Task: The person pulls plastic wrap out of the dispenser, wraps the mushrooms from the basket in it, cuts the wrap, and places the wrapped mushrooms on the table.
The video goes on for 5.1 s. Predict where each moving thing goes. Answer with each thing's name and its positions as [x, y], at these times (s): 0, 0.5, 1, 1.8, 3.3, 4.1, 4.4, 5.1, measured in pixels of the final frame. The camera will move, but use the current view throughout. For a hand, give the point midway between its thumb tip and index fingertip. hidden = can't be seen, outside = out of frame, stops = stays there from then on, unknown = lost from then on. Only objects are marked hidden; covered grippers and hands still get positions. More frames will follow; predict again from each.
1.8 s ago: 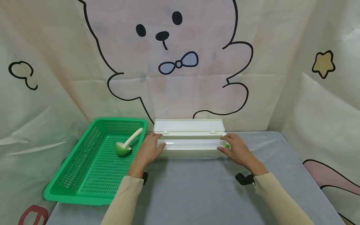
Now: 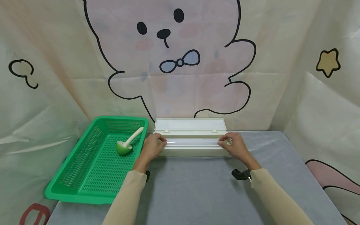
clear plastic wrap: [192, 142] [192, 141] [192, 136] [193, 129] [195, 115] [198, 119] [198, 130] [197, 171]
left hand: [168, 143] [167, 137] [167, 131] [165, 116] [161, 91] [159, 101] [157, 121] [167, 186]
right hand: [222, 142] [223, 139] [224, 132] [230, 119] [243, 90] [252, 98] [252, 123] [239, 179]

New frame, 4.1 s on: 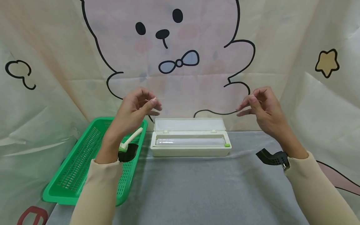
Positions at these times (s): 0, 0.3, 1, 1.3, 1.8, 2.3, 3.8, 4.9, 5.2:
clear plastic wrap: [197, 120] [197, 131] [196, 172] [195, 176] [193, 184] stops
left hand: [158, 102] [156, 122] [166, 188] [170, 196] [174, 210] [177, 198] [153, 153] [123, 139] [124, 143]
right hand: [251, 99] [252, 123] [239, 180] [236, 198] [234, 220] [220, 196] stops

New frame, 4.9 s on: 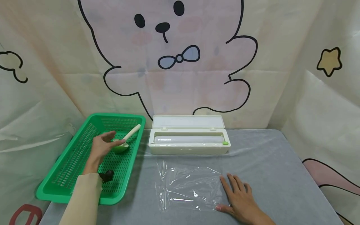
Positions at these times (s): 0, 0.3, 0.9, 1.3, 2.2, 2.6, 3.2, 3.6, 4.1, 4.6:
green-capped toy mushroom: [124, 141] [124, 140] [123, 140] [121, 136] [150, 135] [178, 152] [192, 169] stops
left hand: [120, 136] [121, 141] [120, 141] [118, 137] [147, 136] [175, 153] [191, 170] [192, 170] [192, 169] [186, 172]
right hand: [221, 193] [221, 193] [221, 193] [221, 193] [221, 193] [221, 193] [221, 193] [222, 193] [222, 197] [225, 212]

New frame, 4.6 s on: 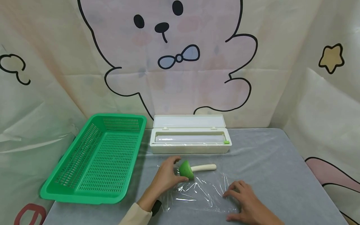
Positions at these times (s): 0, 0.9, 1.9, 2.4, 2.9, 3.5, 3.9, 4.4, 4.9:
green-capped toy mushroom: [193, 169] [193, 169] [193, 166] [194, 171] [193, 164] stops
clear plastic wrap: [196, 183] [195, 175] [194, 168] [194, 167] [193, 162] [191, 159] stops
left hand: [187, 171] [167, 194] [165, 178] [164, 165] [164, 154] [163, 150] [161, 150] [164, 152] [166, 151]
right hand: [226, 211] [232, 200] [237, 185] [234, 169] [228, 155] [223, 151] [222, 152] stops

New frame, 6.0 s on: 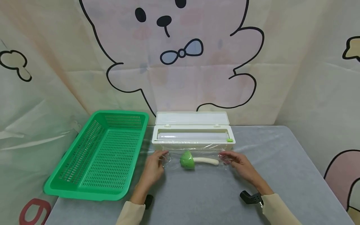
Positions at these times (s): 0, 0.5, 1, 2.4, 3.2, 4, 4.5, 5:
green-capped toy mushroom: [195, 160] [197, 159] [195, 151] [195, 116] [196, 105] [199, 101] [201, 113] [198, 141]
clear plastic wrap: [194, 158] [196, 156] [194, 151] [195, 118] [196, 107] [199, 103] [201, 115] [200, 143]
left hand: [166, 158] [172, 152] [167, 147] [173, 117] [172, 104] [170, 100] [170, 111] [173, 137]
right hand: [228, 159] [226, 156] [225, 155] [224, 114] [228, 101] [235, 97] [239, 109] [234, 137]

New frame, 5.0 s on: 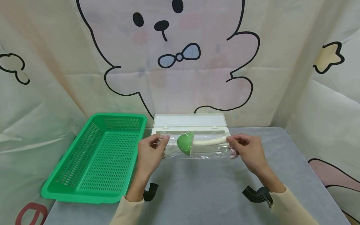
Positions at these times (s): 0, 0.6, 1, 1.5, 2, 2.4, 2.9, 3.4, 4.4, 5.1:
green-capped toy mushroom: [196, 143] [191, 164] [190, 164] [191, 162] [191, 162] [191, 161] [191, 160] [191, 161] stops
clear plastic wrap: [197, 145] [191, 163] [191, 166] [191, 164] [190, 165] [191, 164] [190, 164] [191, 163] [194, 165] [194, 165]
left hand: [171, 139] [169, 160] [169, 162] [166, 158] [167, 158] [167, 158] [167, 157] [169, 157] [161, 152] [193, 138]
right hand: [231, 139] [222, 164] [219, 165] [223, 162] [220, 162] [220, 162] [220, 162] [223, 160] [229, 142] [229, 143]

